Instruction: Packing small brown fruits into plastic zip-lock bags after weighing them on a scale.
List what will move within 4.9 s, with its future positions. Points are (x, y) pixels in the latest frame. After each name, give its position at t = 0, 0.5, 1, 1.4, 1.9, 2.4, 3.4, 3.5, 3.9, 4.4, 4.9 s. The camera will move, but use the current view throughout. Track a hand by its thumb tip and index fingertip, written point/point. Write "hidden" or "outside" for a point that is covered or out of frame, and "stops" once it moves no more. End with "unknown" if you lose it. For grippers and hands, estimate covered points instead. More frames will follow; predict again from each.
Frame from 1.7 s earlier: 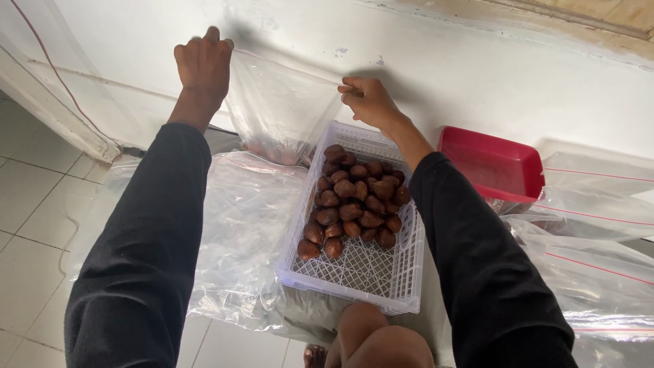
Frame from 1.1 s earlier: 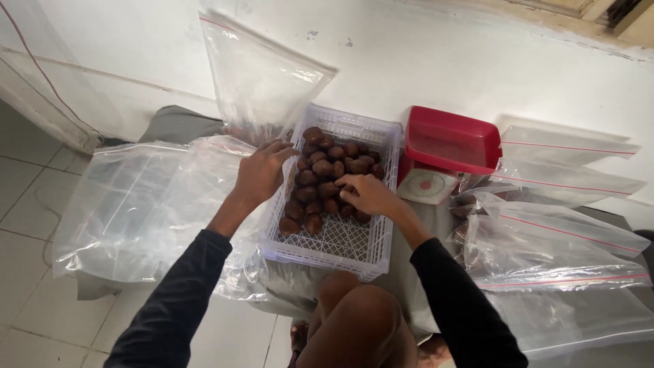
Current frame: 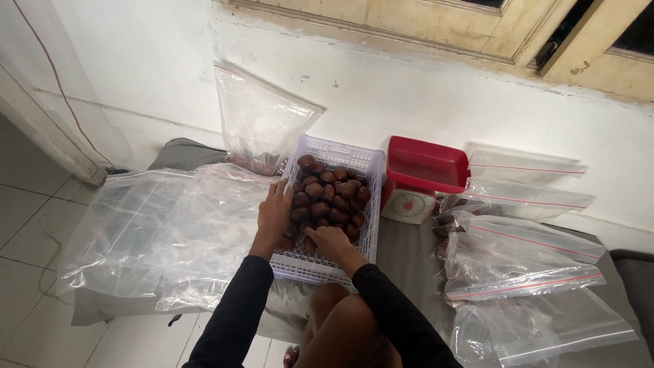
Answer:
small brown fruit: (309, 244) (313, 247) (320, 250) (326, 252) (323, 244) (318, 220) (416, 154) (413, 153) (406, 156) stops
left hand: (286, 207)/(292, 191) (284, 216)/(290, 194) (281, 217)/(290, 200) (283, 214)/(291, 204) (283, 212)/(289, 208) (282, 208)/(288, 203) (283, 205)/(291, 199) (282, 204)/(291, 199) (282, 204)/(291, 199) (280, 206)/(290, 199) (281, 208)/(291, 205)
right hand: (318, 249)/(304, 231) (319, 255)/(312, 234) (331, 261)/(323, 233) (323, 268)/(330, 235) (320, 258)/(321, 233) (316, 231)/(320, 212) (414, 159)/(421, 147) (410, 160)/(417, 147) (403, 162)/(407, 149) (402, 154)/(412, 143) (290, 248)/(280, 233)

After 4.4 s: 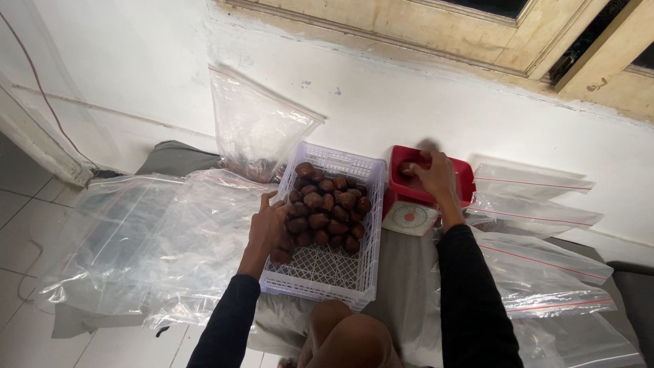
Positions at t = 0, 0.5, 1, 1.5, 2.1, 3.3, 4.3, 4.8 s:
small brown fruit: (281, 256) (281, 256) (279, 260) (285, 266) (318, 244) (430, 173) stops
right hand: (408, 169)/(419, 158) (290, 267)/(278, 249) (281, 272)/(273, 249) (287, 277)/(282, 251) (317, 262)/(322, 236) (432, 182)/(436, 164) (364, 180)/(367, 175) (287, 255)/(282, 232)

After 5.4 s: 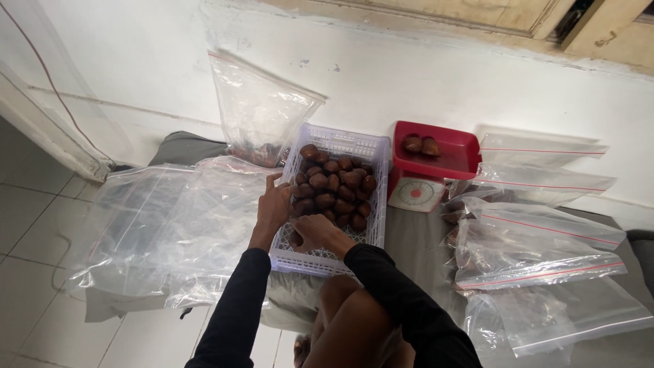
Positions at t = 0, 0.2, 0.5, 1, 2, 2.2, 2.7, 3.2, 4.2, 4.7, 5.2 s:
small brown fruit: (296, 238) (310, 219) (408, 146) (457, 150) (451, 149) stops
left hand: (288, 202)/(298, 200) (288, 201)/(299, 201) (293, 208)/(300, 200) (300, 212)/(301, 199) (300, 212)/(301, 200) (299, 213)/(301, 199) (300, 212)/(299, 199) (298, 208)/(298, 199) (288, 193)/(301, 181) stops
right hand: (296, 249)/(292, 227) (306, 234)/(310, 211) (400, 163)/(409, 142) (456, 160)/(467, 143) (458, 149)/(462, 144) (423, 139)/(427, 135) (313, 205)/(308, 193) (307, 215)/(305, 200) (301, 218)/(305, 203) stops

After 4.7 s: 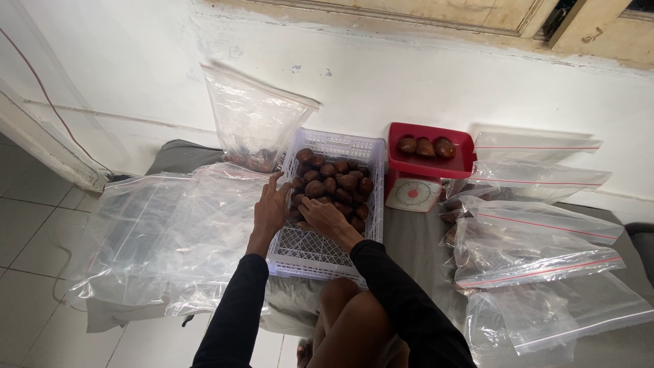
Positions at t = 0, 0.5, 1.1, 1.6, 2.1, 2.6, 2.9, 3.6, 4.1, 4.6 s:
small brown fruit: hidden hidden (394, 139) (413, 157) stops
right hand: (297, 223)/(302, 208) (296, 223)/(301, 208) (389, 151)/(396, 137) (411, 160)/(418, 150) (411, 162)/(416, 150) (410, 161)/(420, 154) (409, 160)/(421, 155) (413, 134)/(422, 133) (325, 194)/(329, 186) (312, 199)/(314, 182)

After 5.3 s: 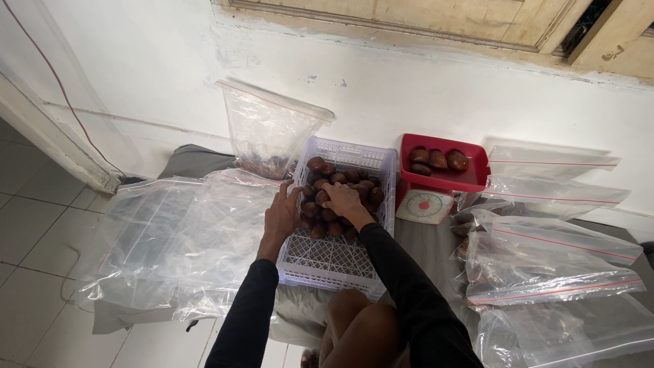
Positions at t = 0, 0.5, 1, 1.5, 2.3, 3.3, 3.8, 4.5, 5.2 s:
small brown fruit: (322, 197) (329, 178) (445, 146) (444, 171) stops
small brown fruit: (331, 213) (331, 213) (331, 213) (331, 213) (331, 213) (327, 213) (328, 207) (469, 164) (466, 174)
left hand: (295, 211)/(305, 190) (296, 214)/(304, 191) (292, 211)/(304, 192) (292, 209)/(305, 192) (295, 210)/(305, 193) (304, 220)/(304, 193) (294, 210)/(305, 193) stops
right hand: (323, 204)/(323, 187) (330, 184)/(337, 170) (439, 153)/(449, 139) (446, 176)/(452, 164) (447, 173)/(450, 163) (332, 220)/(329, 204) (334, 214)/(334, 197) (478, 173)/(480, 160) (469, 178)/(473, 171)

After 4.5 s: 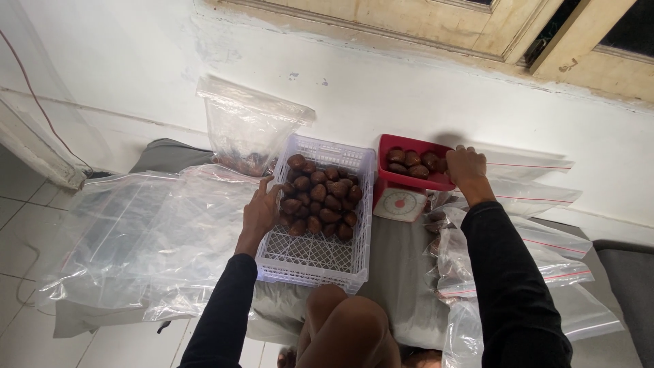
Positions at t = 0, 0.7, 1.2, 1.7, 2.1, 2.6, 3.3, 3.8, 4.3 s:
small brown fruit: (441, 165) (439, 174) stops
left hand: (272, 205)/(285, 189) (273, 205)/(284, 189) (272, 205)/(284, 191) (272, 205)/(284, 190) (272, 203)/(282, 191) (271, 205)/(283, 195) (274, 204)/(283, 197) (272, 205)/(283, 195) (229, 213)/(214, 200)
right hand: (449, 173)/(452, 161) (441, 178)/(445, 171) (442, 179)/(443, 171) (403, 158)/(405, 152) (331, 222)/(330, 214) (332, 217)/(339, 219) (333, 212)/(339, 216) stops

